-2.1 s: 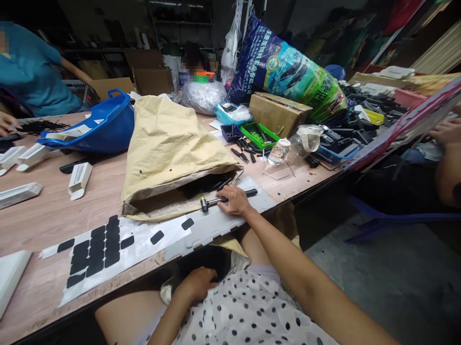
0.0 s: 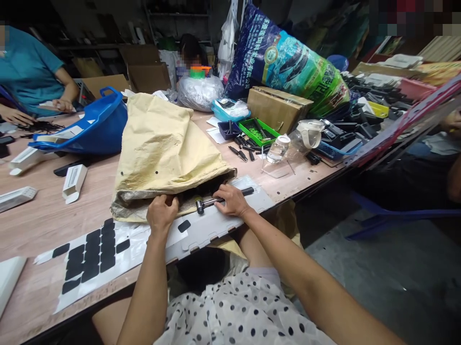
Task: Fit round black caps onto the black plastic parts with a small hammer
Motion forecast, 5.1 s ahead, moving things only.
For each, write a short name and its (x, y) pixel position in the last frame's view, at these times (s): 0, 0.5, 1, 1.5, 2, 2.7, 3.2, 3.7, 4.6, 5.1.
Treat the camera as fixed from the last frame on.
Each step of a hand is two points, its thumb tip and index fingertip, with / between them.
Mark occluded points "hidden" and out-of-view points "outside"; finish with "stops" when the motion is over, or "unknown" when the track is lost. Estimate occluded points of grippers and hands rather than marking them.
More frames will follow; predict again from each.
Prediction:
small hammer with black handle: (225, 198) (225, 198) (226, 199) (227, 204) (222, 229) (238, 205) (236, 198) stops
black plastic parts: hidden (172, 207) (190, 224) (188, 223) (185, 224) (189, 223) (218, 260) hidden hidden hidden
black plastic parts: hidden hidden hidden hidden hidden hidden hidden hidden (196, 193) (192, 225)
left hand: (175, 197)/(173, 203) (177, 206)/(179, 202) (195, 225)/(199, 215) (191, 223)/(190, 221) (192, 224)/(190, 223) (193, 224)/(192, 221) (213, 256)/(217, 253) unknown
right hand: (214, 202)/(212, 199) (215, 202)/(213, 199) (215, 201)/(213, 198) (215, 205)/(211, 204) (212, 223)/(198, 218) (225, 204)/(219, 201) (225, 201)/(221, 198) stops

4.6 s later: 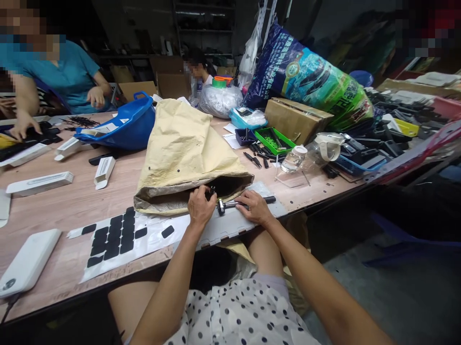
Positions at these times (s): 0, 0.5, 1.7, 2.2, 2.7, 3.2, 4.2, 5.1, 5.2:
small hammer with black handle: (246, 203) (248, 203) (232, 226) (238, 224) (252, 205) (246, 204) (246, 204) (249, 206) (242, 211)
black plastic parts: (210, 193) (203, 223) (197, 220) (198, 220) (204, 221) hidden hidden hidden hidden
left hand: (212, 195)/(210, 193) (206, 225)/(205, 219) (202, 221)/(202, 221) (201, 220)/(203, 217) (202, 220)/(203, 218) (211, 262)/(214, 258) (219, 184)/(217, 184) (205, 223)/(205, 220) (205, 223)/(206, 220)
right hand: (237, 204)/(233, 201) (237, 203)/(233, 201) (221, 222)/(209, 216) (227, 220)/(216, 215) (238, 203)/(233, 202) (236, 203)/(232, 200) (236, 206)/(233, 204) (234, 204)/(232, 205) (231, 208)/(226, 207)

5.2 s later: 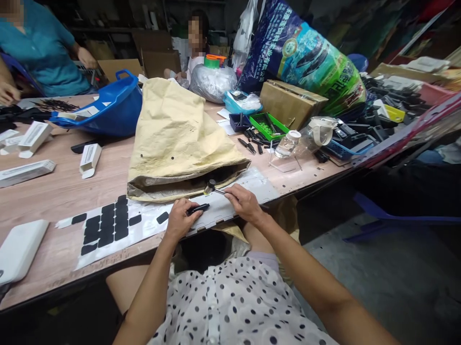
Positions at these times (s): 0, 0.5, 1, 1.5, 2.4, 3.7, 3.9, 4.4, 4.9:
small hammer with black handle: (236, 196) (233, 212) (241, 200) (241, 193) (239, 195) (243, 195) stops
black plastic parts: (197, 209) (195, 209) (196, 209) (203, 233) hidden hidden hidden hidden hidden
black plastic parts: hidden hidden hidden hidden (222, 171) (194, 203) stops
left hand: (199, 211)/(200, 207) (199, 211)/(201, 209) (199, 211)/(200, 208) (208, 232)/(209, 230) (224, 177)/(223, 175) (196, 203)/(197, 200) stops
right hand: (225, 194)/(219, 193) (219, 208)/(208, 205) (230, 197)/(223, 194) (230, 195)/(225, 193) (226, 196)/(223, 193) (231, 195)/(226, 193) (231, 195)/(226, 193) (232, 195)/(226, 193) (234, 193)/(228, 191)

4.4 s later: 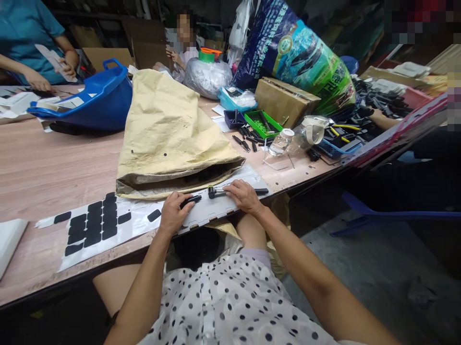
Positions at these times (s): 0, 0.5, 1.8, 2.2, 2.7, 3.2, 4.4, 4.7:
small hammer with black handle: (238, 193) (237, 194) (233, 206) (228, 210) (240, 204) (235, 203) (236, 207) (234, 208)
right hand: (226, 192)/(220, 190) (228, 190)/(222, 188) (217, 202)/(206, 194) (217, 203)/(205, 194) (228, 195)/(219, 189) (227, 195)/(219, 188) (224, 200)/(217, 194) (222, 202)/(214, 196)

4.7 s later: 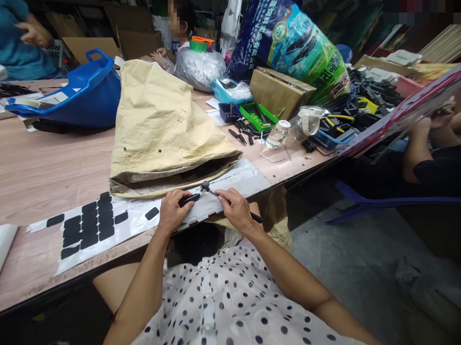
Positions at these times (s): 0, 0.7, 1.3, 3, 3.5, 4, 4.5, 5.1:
small hammer with black handle: (232, 203) (230, 202) (220, 208) (234, 183) (234, 183) (234, 183) (234, 182) (224, 200)
left hand: (190, 201)/(192, 197) (191, 203)/(192, 195) (190, 200)/(190, 199) (199, 247)/(202, 245) (180, 148)/(179, 149) (191, 171)/(185, 172) (189, 202)/(187, 199) (189, 201)/(189, 199)
right hand: (220, 197)/(212, 191) (216, 196)/(208, 191) (208, 203)/(197, 196) (221, 185)/(217, 181) (220, 185)/(217, 182) (220, 185)/(217, 181) (220, 184)/(217, 181) (210, 195)/(203, 193)

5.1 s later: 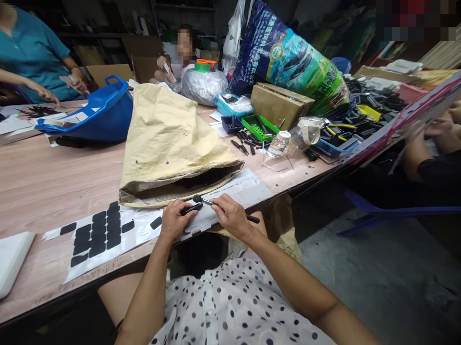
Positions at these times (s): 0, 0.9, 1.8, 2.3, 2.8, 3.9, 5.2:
small hammer with black handle: (227, 210) (232, 213) (237, 190) (237, 190) (237, 190) (232, 205) (241, 196)
black plastic parts: (190, 209) (191, 208) (210, 254) hidden hidden hidden hidden
left hand: (194, 210)/(193, 208) (194, 209)/(194, 208) (209, 253)/(208, 256) (213, 222)/(215, 222) (185, 188)/(185, 187) (195, 212)/(196, 208) (196, 210)/(195, 208)
right hand: (213, 205)/(207, 202) (218, 206)/(208, 200) (223, 191)/(219, 188) (224, 191)/(220, 188) (223, 191)/(219, 188) (219, 200)/(213, 196) (226, 196)/(222, 195)

